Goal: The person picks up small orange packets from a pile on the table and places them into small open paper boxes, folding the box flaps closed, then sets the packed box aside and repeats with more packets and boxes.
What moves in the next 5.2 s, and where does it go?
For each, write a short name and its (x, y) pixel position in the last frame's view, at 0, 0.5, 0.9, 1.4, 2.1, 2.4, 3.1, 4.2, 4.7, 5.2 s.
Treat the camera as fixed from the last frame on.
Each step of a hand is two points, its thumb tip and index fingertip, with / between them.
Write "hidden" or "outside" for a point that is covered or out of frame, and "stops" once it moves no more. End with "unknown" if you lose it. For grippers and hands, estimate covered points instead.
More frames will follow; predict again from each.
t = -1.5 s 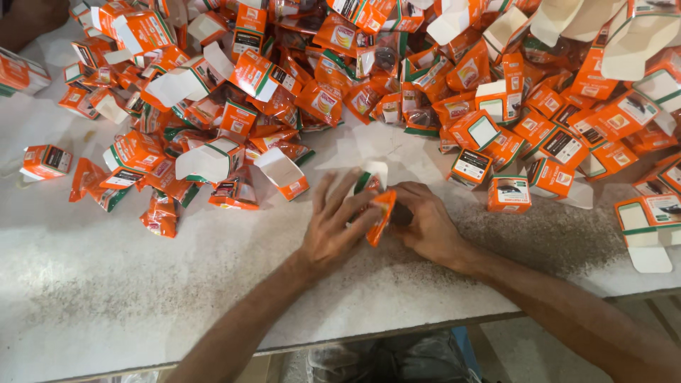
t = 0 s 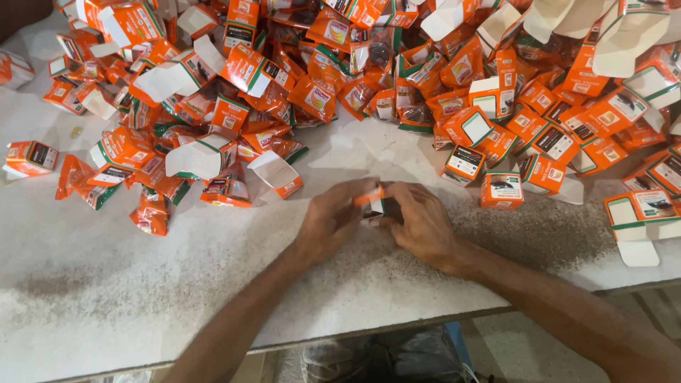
small orange paper box: (371, 202) (373, 207) (435, 127) (428, 155) stops
small orange paper box: (277, 174) (277, 174) (281, 172) (362, 201) (381, 203) (372, 203) (367, 201) (361, 203) (366, 203) (372, 206)
small orange packet: (275, 141) (275, 141) (275, 141) (266, 135) (354, 197) (352, 221) (354, 194) hidden hidden hidden
left hand: (363, 212)/(369, 184) (367, 227)/(371, 214) (295, 182)/(264, 163) (281, 173)/(299, 142) (346, 221)/(354, 209) (356, 237)/(354, 232) (361, 199)/(344, 177) (356, 199)/(355, 186) (358, 219)/(357, 201) (358, 225)/(358, 213)
right hand: (376, 222)/(385, 194) (379, 221)/(382, 192) (401, 173)/(438, 129) (372, 220)/(368, 178) (372, 227)/(369, 189) (376, 226)/(372, 186) (371, 224)/(368, 183) (381, 221)/(370, 193) (375, 224)/(382, 197) (374, 225)/(375, 195)

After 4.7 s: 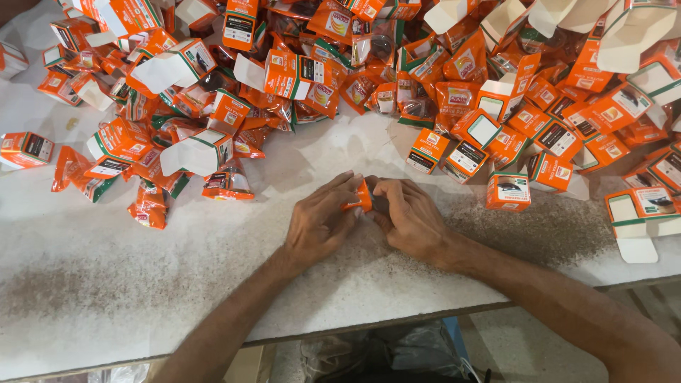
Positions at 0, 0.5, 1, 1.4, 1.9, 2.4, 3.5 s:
small orange paper box: (365, 196) (370, 200) (403, 142) (464, 107) stops
small orange paper box: (293, 77) (293, 77) (293, 77) (363, 118) (376, 196) (370, 194) (358, 195)
small orange packet: (359, 90) (359, 90) (359, 90) (356, 94) (354, 98) (323, 182) hidden
left hand: (356, 211)/(355, 194) (356, 218)/(357, 205) (329, 168)/(335, 138) (360, 144)/(333, 102) (354, 137)/(368, 114) (335, 201)/(329, 189) (361, 192)/(359, 183)
right hand: (373, 217)/(380, 190) (373, 218)/(374, 188) (386, 170)/(404, 133) (372, 199)/(399, 137) (367, 219)/(368, 176) (371, 219)/(374, 174) (371, 220)/(373, 183)

